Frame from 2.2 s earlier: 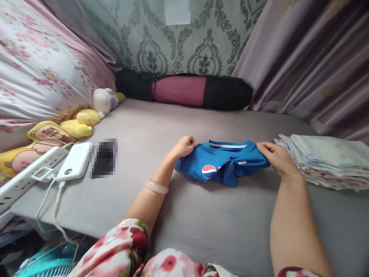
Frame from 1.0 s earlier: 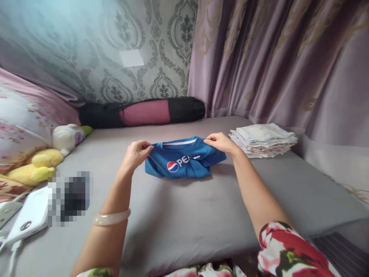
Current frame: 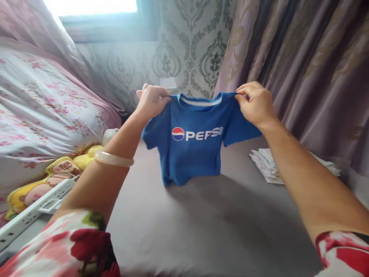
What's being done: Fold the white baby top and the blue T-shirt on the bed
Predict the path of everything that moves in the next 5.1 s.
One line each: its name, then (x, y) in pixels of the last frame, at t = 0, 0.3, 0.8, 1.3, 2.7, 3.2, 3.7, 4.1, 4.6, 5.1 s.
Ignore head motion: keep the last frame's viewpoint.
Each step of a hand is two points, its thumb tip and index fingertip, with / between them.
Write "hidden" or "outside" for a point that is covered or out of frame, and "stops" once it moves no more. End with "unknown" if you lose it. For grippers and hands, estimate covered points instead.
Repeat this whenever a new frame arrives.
blue Pepsi T-shirt: (195, 142) (206, 135) (203, 127) (197, 133) (199, 128) (198, 137) (201, 130) (202, 133) (200, 132) (200, 147)
left hand: (166, 89)/(165, 91) (171, 100)/(169, 101) (166, 86)/(168, 92) (173, 98)/(169, 98) unknown
right hand: (238, 90)/(236, 93) (233, 97)/(231, 100) (246, 94)/(238, 98) (233, 97)/(233, 100) (230, 96)/(231, 96) (230, 97)/(230, 98) (233, 93)/(233, 95) (234, 93)/(233, 97) (240, 96)/(236, 92) (275, 82)/(258, 76)

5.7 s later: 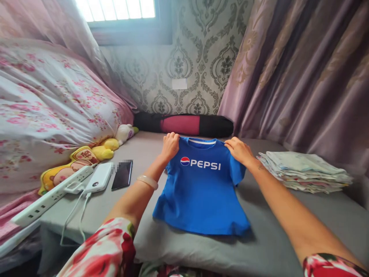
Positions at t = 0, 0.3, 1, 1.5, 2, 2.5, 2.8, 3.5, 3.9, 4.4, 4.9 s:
left hand: (178, 138)/(180, 138) (184, 142)/(183, 142) (187, 144)/(186, 146) (188, 145)/(186, 147) (184, 147)/(180, 150) (178, 149)/(174, 151) (178, 151)/(175, 151) (168, 148)/(167, 147) (168, 149)/(166, 148) (188, 146)/(188, 146) (189, 148)/(189, 148)
right hand: (226, 144)/(224, 143) (223, 148)/(221, 147) (219, 150)/(218, 150) (217, 149)/(216, 151) (220, 151)/(220, 156) (228, 164)/(232, 165) (233, 158)/(234, 158) (235, 156)/(236, 157) (236, 156)/(236, 155) (212, 148)/(210, 149) (210, 149)/(209, 149)

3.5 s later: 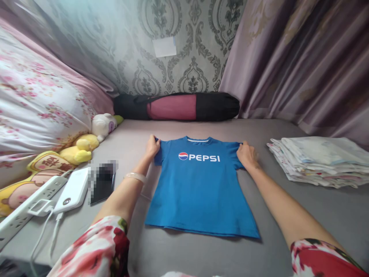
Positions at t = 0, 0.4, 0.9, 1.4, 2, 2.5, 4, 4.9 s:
left hand: (159, 140)/(158, 140) (159, 142)/(157, 141) (183, 136)/(184, 136) (184, 138)/(185, 137) (162, 144)/(157, 142) (157, 147)/(156, 147) (156, 169)/(152, 174) (160, 203)/(140, 210)
right hand: (241, 146)/(242, 145) (242, 145)/(242, 144) (213, 137)/(210, 137) (210, 138)/(209, 137) (237, 146)/(236, 144) (241, 151)/(243, 150) (242, 174)/(241, 176) (244, 216)/(264, 222)

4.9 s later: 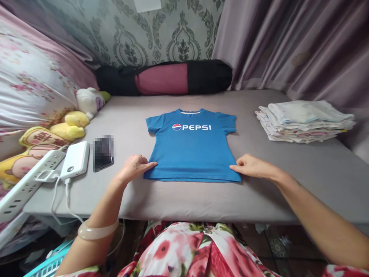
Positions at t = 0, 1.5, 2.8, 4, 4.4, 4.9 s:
blue Pepsi T-shirt: (192, 145) (194, 145) (194, 145) (198, 148) (201, 145) (202, 145)
left hand: (159, 164)/(142, 170) (192, 149)/(190, 137) (182, 116)/(180, 115) (232, 125)/(231, 126) (236, 129)/(231, 126) (230, 126)/(230, 126)
right hand: (230, 168)/(245, 170) (197, 147)/(198, 136) (202, 137)/(202, 128) (232, 148)/(233, 155) (230, 156)/(240, 166) (231, 164)/(239, 170)

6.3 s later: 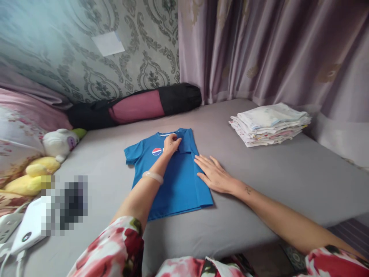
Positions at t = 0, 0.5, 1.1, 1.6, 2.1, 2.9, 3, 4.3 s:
left hand: (180, 139)/(178, 139) (179, 140)/(179, 135) (178, 142)/(180, 135) (181, 142)/(185, 140) (170, 139)/(174, 135) (151, 185)/(153, 174) (148, 188)/(150, 177) (145, 193)/(148, 185)
right hand: (198, 173)/(193, 161) (194, 158)/(191, 150) (190, 138)/(190, 133) (191, 131)/(191, 128) (177, 138)/(183, 131) (178, 141)/(181, 135) (178, 144)/(181, 137) (187, 186)/(184, 168)

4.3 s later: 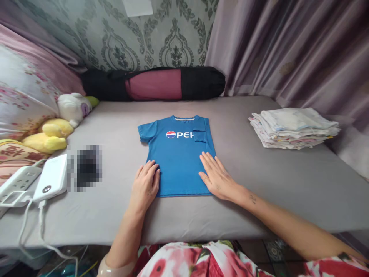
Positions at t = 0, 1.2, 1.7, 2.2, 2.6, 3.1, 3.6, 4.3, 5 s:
left hand: (159, 172)/(162, 165) (168, 174)/(167, 166) (158, 169)/(161, 167) (143, 168)/(146, 166) (142, 169)/(144, 169) (145, 172)/(144, 175) (154, 175)/(153, 177) (165, 170)/(162, 178) (172, 144)/(170, 141)
right hand: (201, 173)/(199, 156) (191, 125)/(196, 120) (165, 123)/(164, 127) (142, 130)/(142, 132) (142, 134)/(140, 131) (149, 121)/(149, 120) (165, 118)/(166, 115) (178, 128)/(179, 126) (178, 126)/(177, 127)

